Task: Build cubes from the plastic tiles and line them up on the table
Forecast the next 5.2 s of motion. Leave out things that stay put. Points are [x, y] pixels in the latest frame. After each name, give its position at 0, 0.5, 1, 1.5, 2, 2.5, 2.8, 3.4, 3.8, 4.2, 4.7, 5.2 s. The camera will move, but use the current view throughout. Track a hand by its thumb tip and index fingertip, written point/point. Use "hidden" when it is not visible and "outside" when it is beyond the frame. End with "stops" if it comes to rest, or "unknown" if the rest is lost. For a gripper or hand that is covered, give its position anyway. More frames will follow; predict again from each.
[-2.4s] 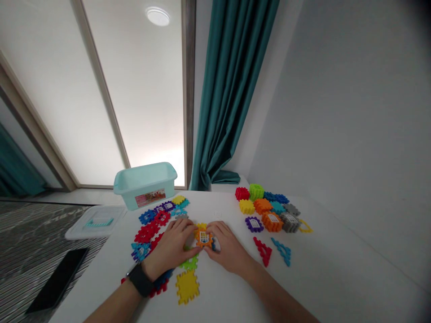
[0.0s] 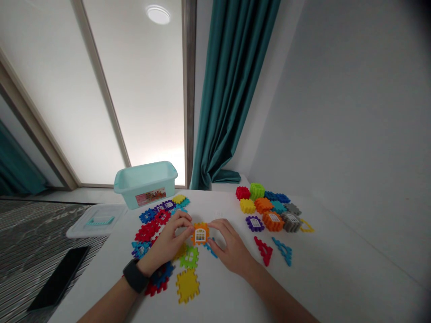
left hand: [193, 226]/[192, 234] [192, 228]/[194, 229] [195, 240]/[196, 224] [193, 237]/[194, 222] [195, 239]/[196, 223] [198, 241]/[199, 227] [199, 237]/[200, 239] [200, 235]/[201, 244] [198, 234]/[199, 244] [198, 241]/[200, 239] [195, 241]/[196, 223] [199, 242]/[198, 225]
right hand: [211, 240]/[207, 229] [210, 241]/[203, 237] [211, 239]/[204, 235] [212, 240]/[203, 234] [211, 241]/[203, 239] [212, 240]/[204, 238] [210, 231]/[210, 236] [211, 228]/[207, 237] [210, 234]/[209, 239] [212, 239]/[205, 239] [211, 242]/[204, 226] [209, 241]/[205, 228]

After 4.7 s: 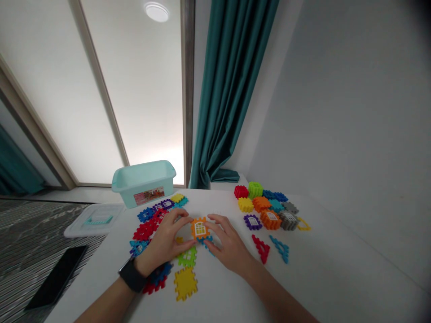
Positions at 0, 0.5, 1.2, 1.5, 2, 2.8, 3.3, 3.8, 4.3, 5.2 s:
orange tile with white window: [200, 229] [202, 230] [219, 230] [237, 227] [270, 217] [275, 212] stops
left hand: [193, 239]/[195, 222] [197, 240]/[196, 223] [213, 240]/[213, 224] [229, 237]/[230, 221] [263, 227]/[260, 214] [269, 219]/[265, 209] [270, 221]/[265, 212] [270, 221]/[265, 211] [270, 224]/[264, 212] [271, 222]/[266, 209]
right hand: [209, 241]/[202, 225] [207, 240]/[203, 226] [225, 240]/[220, 228] [243, 236]/[239, 225] [279, 226]/[276, 219] [293, 223]/[284, 219] [293, 224]/[283, 221] [290, 225]/[281, 221] stops

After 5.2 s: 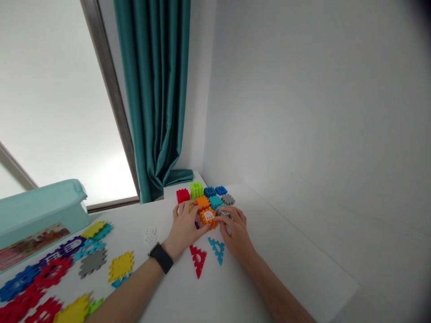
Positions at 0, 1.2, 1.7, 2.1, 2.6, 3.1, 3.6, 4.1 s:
yellow square tile: [121, 266] [121, 266] [121, 266] [121, 266] [113, 267] [113, 276] [115, 273] [117, 269]
left hand: [207, 224]/[202, 211] [111, 269]/[121, 264] [101, 286]/[111, 263] [104, 289]/[109, 269] [99, 288]/[98, 271] [96, 295]/[97, 275] [93, 295]/[97, 271] [92, 290]/[98, 290]
right hand: [223, 223]/[215, 221] [157, 252]/[148, 258] [132, 281]/[118, 283] [134, 290]/[117, 291] [138, 278]/[121, 268] [132, 283]/[111, 277] [128, 286]/[114, 278] [130, 280]/[121, 273]

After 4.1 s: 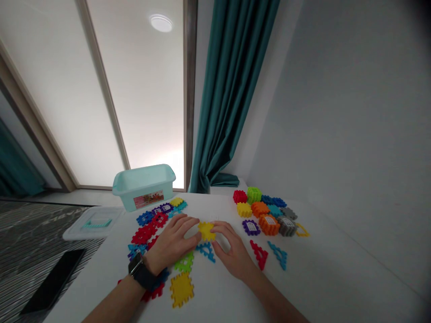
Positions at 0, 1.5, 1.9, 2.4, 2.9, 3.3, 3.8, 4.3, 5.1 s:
yellow square tile: [207, 231] [204, 234] [204, 233] [204, 233] [206, 240] [206, 243] [208, 238] [204, 231] [208, 232]
left hand: [196, 237]/[200, 238] [198, 243]/[199, 228] [199, 243]/[198, 227] [199, 243]/[200, 226] [199, 235]/[201, 237] [200, 233]/[198, 241] [202, 238]/[201, 242] [200, 242]/[199, 225] [199, 241]/[203, 223]
right hand: [215, 243]/[210, 235] [215, 242]/[210, 230] [216, 243]/[208, 236] [216, 243]/[208, 240] [216, 236]/[216, 240] [215, 233]/[214, 242] [217, 239]/[213, 238] stops

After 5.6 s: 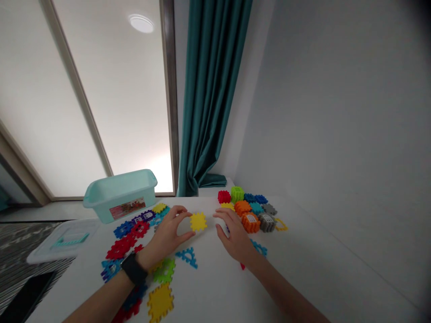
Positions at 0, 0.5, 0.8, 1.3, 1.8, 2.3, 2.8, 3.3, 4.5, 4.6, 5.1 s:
yellow square tile: [198, 222] [221, 207] [227, 206] stops
left hand: [192, 231]/[194, 218] [216, 215]/[216, 205] [222, 212]/[223, 203] [225, 212]/[224, 204] [225, 212]/[224, 203] [226, 213]/[224, 204] [226, 213]/[224, 204] [226, 213]/[224, 203] [183, 242]/[187, 236] [180, 248]/[183, 242] [179, 260]/[180, 256]
right hand: [219, 225]/[212, 217] [253, 212]/[248, 206] [256, 212]/[250, 206] [257, 212]/[251, 205] [257, 213]/[252, 205] [257, 213]/[252, 205] [256, 214]/[252, 206] [255, 214]/[250, 207] [203, 246]/[195, 242] [197, 252]/[190, 247] [192, 266]/[189, 253]

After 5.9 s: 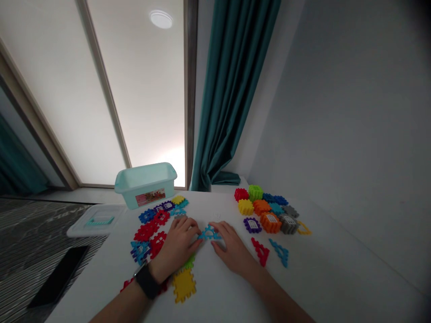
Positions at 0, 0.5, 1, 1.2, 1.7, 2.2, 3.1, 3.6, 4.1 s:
light blue triangle tile: [209, 233] [208, 227] [208, 226] [208, 225] [207, 230] [208, 234] [209, 231] [206, 233] [207, 238]
left hand: [199, 239]/[201, 238] [197, 232]/[199, 229] [196, 231]/[199, 228] [195, 231]/[199, 227] [195, 229]/[199, 231] [197, 225]/[197, 237] [202, 250]/[202, 216] [201, 252]/[202, 220] [203, 253]/[208, 231]
right hand: [216, 243]/[208, 226] [219, 233]/[215, 229] [221, 232]/[218, 233] [221, 232]/[218, 232] [221, 233]/[218, 234] [219, 229]/[219, 234] [217, 230]/[215, 236] [216, 234]/[214, 235] [219, 239]/[214, 237]

